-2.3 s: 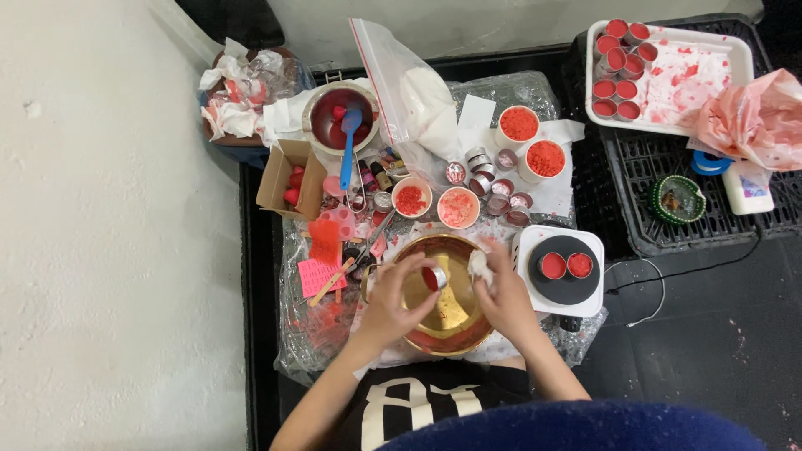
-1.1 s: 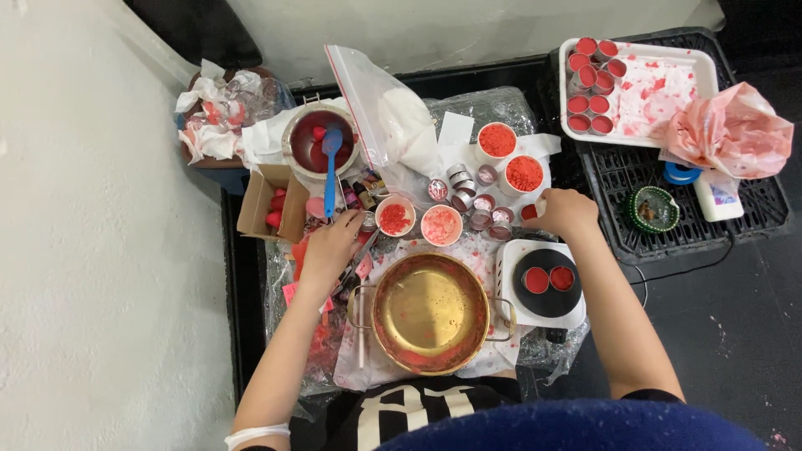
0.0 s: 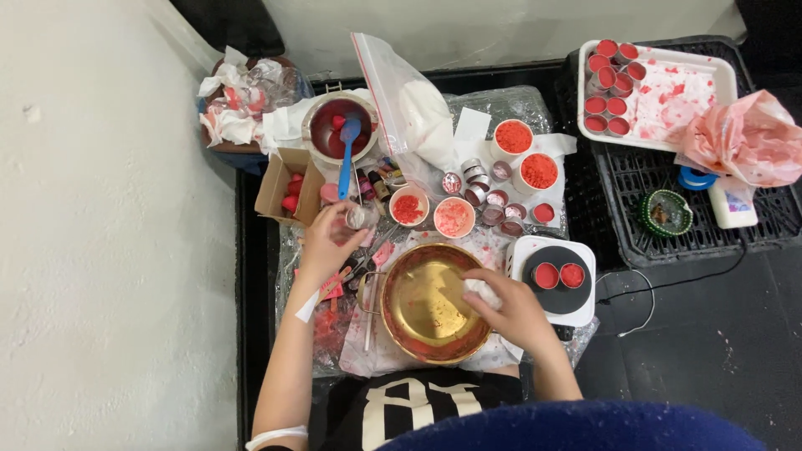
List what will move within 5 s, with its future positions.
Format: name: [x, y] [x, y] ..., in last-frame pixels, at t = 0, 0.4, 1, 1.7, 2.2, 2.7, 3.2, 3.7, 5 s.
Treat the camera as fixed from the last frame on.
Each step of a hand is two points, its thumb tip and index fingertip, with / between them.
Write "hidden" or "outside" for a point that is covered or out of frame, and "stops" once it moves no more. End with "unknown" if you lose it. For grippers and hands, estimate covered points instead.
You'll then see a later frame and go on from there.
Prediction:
crumpled white tissue: [481, 293] [433, 273] [448, 295] [451, 281] [451, 284] [466, 283] [440, 277] hidden [395, 233]
small metal tin of red wax: [360, 217] [406, 265] [431, 272] [419, 272] [419, 277] [424, 274] [313, 279] [273, 301] [306, 290]
left hand: [365, 234]/[354, 206] [405, 280]/[402, 249] [433, 290]/[431, 254] [428, 287]/[421, 255] [428, 293]/[421, 261] [431, 289]/[423, 257] [327, 282]/[317, 265] [295, 296]/[281, 278] [329, 291]/[321, 271]
right hand: [465, 296]/[466, 273] [420, 284]/[418, 253] [441, 284]/[433, 254] [435, 281]/[438, 269] [433, 288]/[436, 277] [453, 284]/[461, 284] [420, 277]/[430, 271] [360, 262]/[354, 254] [382, 242]/[379, 233]

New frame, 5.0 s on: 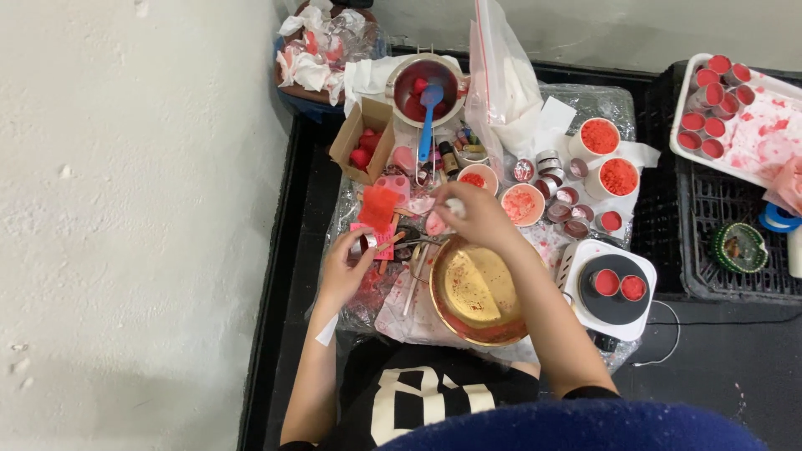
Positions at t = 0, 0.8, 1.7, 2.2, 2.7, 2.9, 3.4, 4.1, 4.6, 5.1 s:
crumpled white tissue: [455, 208] [515, 283] [514, 279] [524, 282] [523, 277] [521, 277] [514, 281] [512, 275] [514, 278] [515, 286]
small metal tin of red wax: [366, 242] [476, 258] [475, 255] [474, 260] [475, 264] [475, 261] [469, 255] [471, 258] stops
left hand: [374, 251]/[370, 230] [482, 272]/[482, 240] [482, 270]/[476, 253] [472, 275]/[462, 258] [477, 284]/[465, 265] [472, 277]/[458, 263] [466, 268]/[458, 258] [471, 272]/[459, 258] [475, 272]/[461, 257] [482, 272]/[464, 258]
right hand: [439, 214]/[439, 204] [502, 281]/[499, 270] [494, 272]/[493, 266] [504, 273]/[505, 264] [501, 266]/[501, 261] [509, 269]/[505, 254] [501, 278]/[497, 258] [493, 268]/[495, 261] [495, 267]/[497, 260] [493, 276]/[496, 267]

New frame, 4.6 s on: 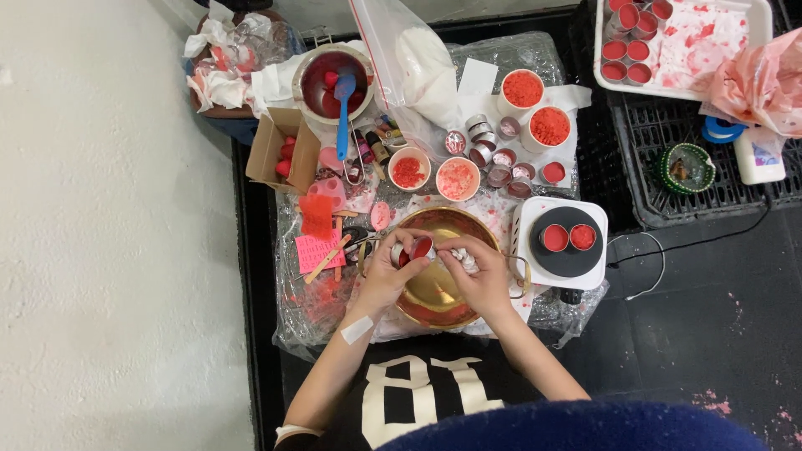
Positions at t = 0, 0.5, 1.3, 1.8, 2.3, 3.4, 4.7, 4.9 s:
crumpled white tissue: [464, 259] [465, 268] [466, 271] [465, 269] [454, 259] [452, 243] [418, 254] [426, 263]
small metal tin of red wax: [422, 248] [425, 246] [426, 249] [411, 240] [409, 239] [369, 237] [404, 250] [409, 252]
small metal tin of red wax: [400, 256] [403, 255] [402, 256] [401, 258] [399, 255] [352, 250] [384, 261] [390, 260]
thin metal pick tool: [437, 252] [437, 258] [436, 263] hidden hidden hidden [377, 210] [377, 210]
left hand: [428, 262]/[411, 250] [434, 260]/[413, 251] [432, 263]/[414, 254] [394, 230]/[409, 238] [390, 226]/[415, 231] [370, 252]/[369, 230] [410, 257]/[394, 257] [415, 260]/[400, 254]
right hand: [443, 253]/[443, 245] [442, 262]/[441, 253] [445, 263]/[446, 255] [441, 263]/[442, 255] [443, 267]/[441, 247] [444, 246]/[443, 222] [415, 267]/[406, 228] [432, 269]/[410, 251]

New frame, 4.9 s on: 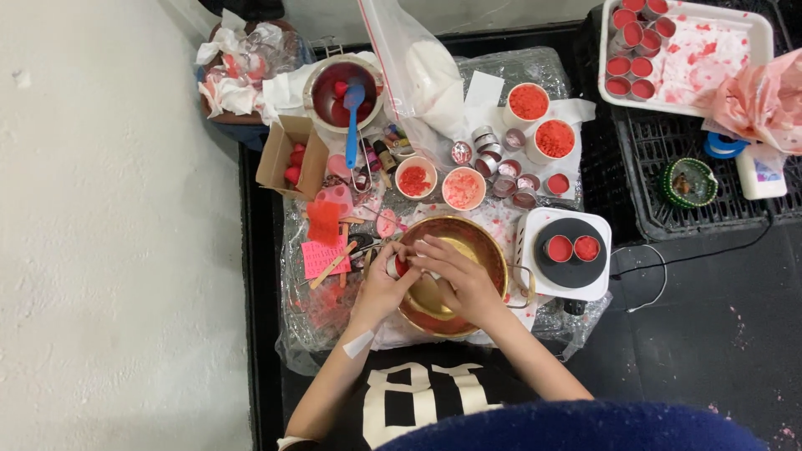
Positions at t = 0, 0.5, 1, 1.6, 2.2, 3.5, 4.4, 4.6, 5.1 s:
crumpled white tissue: [432, 269] [469, 248] [480, 256] [465, 282] [456, 260] [463, 289] [473, 271] [476, 272] [467, 264]
small metal tin of red wax: [415, 258] [449, 247] [501, 192] [543, 182] [534, 186] stops
small metal tin of red wax: [396, 266] [426, 261] [479, 202] [452, 222] [422, 245] [448, 265] [451, 262] [451, 264] [442, 259]
left hand: [420, 267]/[406, 260] [456, 264]/[431, 257] [503, 208]/[490, 180] [534, 186]/[524, 160] [430, 255]/[419, 251] [459, 285]/[444, 235] [447, 287]/[443, 250] [446, 283]/[444, 252] [445, 276]/[424, 242]
right hand: [438, 275]/[417, 257] [459, 267]/[459, 228] [481, 263]/[481, 246] [466, 285]/[465, 264] [471, 262]/[470, 243] [467, 256]/[445, 253] [447, 272]/[465, 269] [448, 276]/[467, 268] [467, 252]/[462, 247]

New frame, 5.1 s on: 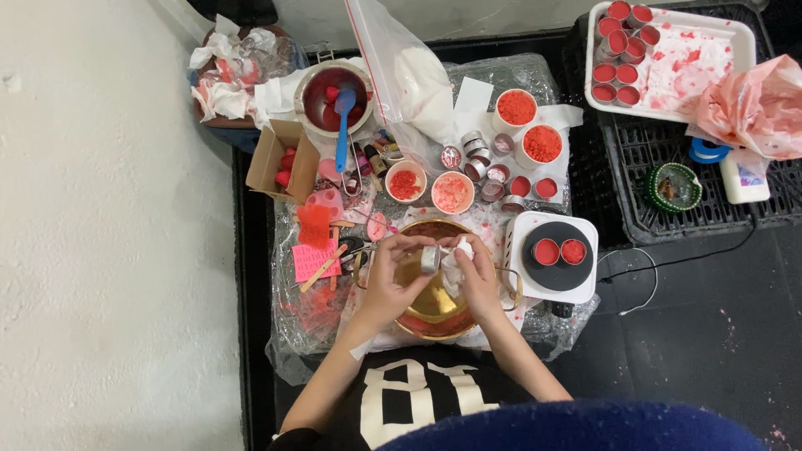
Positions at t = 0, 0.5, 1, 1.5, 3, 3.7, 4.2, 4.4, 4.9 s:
crumpled white tissue: [456, 264] [453, 273] [454, 289] [438, 237] [433, 263] [456, 272] [473, 287] [469, 287] [481, 280]
small metal tin of red wax: [431, 259] [441, 277] [446, 291] [329, 257] [353, 269] stops
pink-stained plastic spoon: [375, 236] [375, 236] [375, 236] [375, 236] [370, 241] [387, 250] [425, 256] [429, 262] [422, 264]
thin metal pick tool: [371, 219] [371, 219] [371, 219] [371, 219] [407, 250] [425, 255] [445, 259] [447, 258] [458, 252]
left hand: [434, 276]/[413, 242] [441, 289]/[435, 267] [444, 306]/[438, 275] [340, 271]/[328, 246] [362, 261]/[356, 256] [371, 275]/[363, 265] [409, 280]/[413, 265] [415, 287]/[417, 279] [408, 287]/[411, 272]
right hand: [456, 253]/[451, 247] [448, 261]/[438, 251] [454, 254]/[435, 274] [429, 224]/[422, 214] [418, 264]/[419, 254] [439, 268]/[440, 260] [459, 271]/[459, 263] [454, 269]/[453, 260] [467, 263]/[468, 254]

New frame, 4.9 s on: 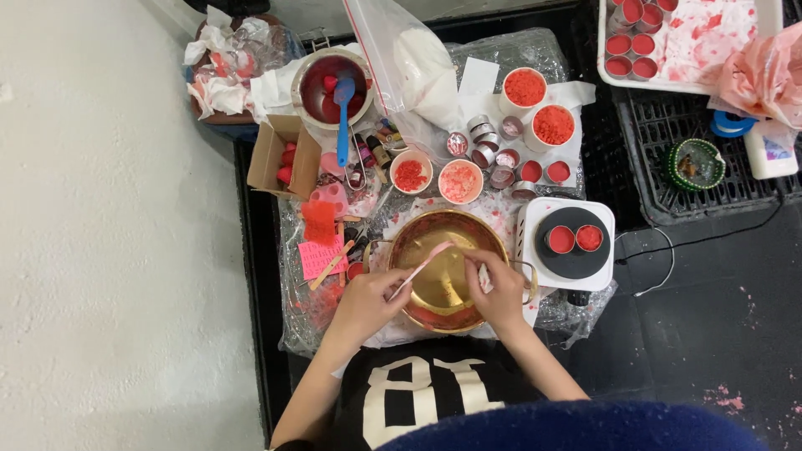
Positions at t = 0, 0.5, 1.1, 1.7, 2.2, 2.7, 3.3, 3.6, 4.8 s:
crumpled white tissue: [485, 278] [479, 286] [474, 277] [485, 274] [469, 284] [464, 288] [466, 281] [470, 275] [465, 281]
thin metal pick tool: [460, 251] [454, 264] [448, 253] [456, 253] [439, 258] stops
left hand: [410, 288]/[413, 273] [400, 285]/[401, 269] [405, 274]/[406, 255] [406, 276]/[409, 264] [407, 267]/[404, 259] [407, 270]/[405, 264] [404, 279]/[404, 271] [404, 279]/[405, 271] [409, 277]/[415, 262]
right hand: [470, 261]/[470, 251] [463, 269]/[461, 259] [456, 267]/[452, 256] [468, 259]/[467, 250] [449, 274]/[448, 262] [449, 272]/[449, 261] [450, 264]/[451, 253] [449, 263]/[448, 253] [446, 268]/[447, 259]

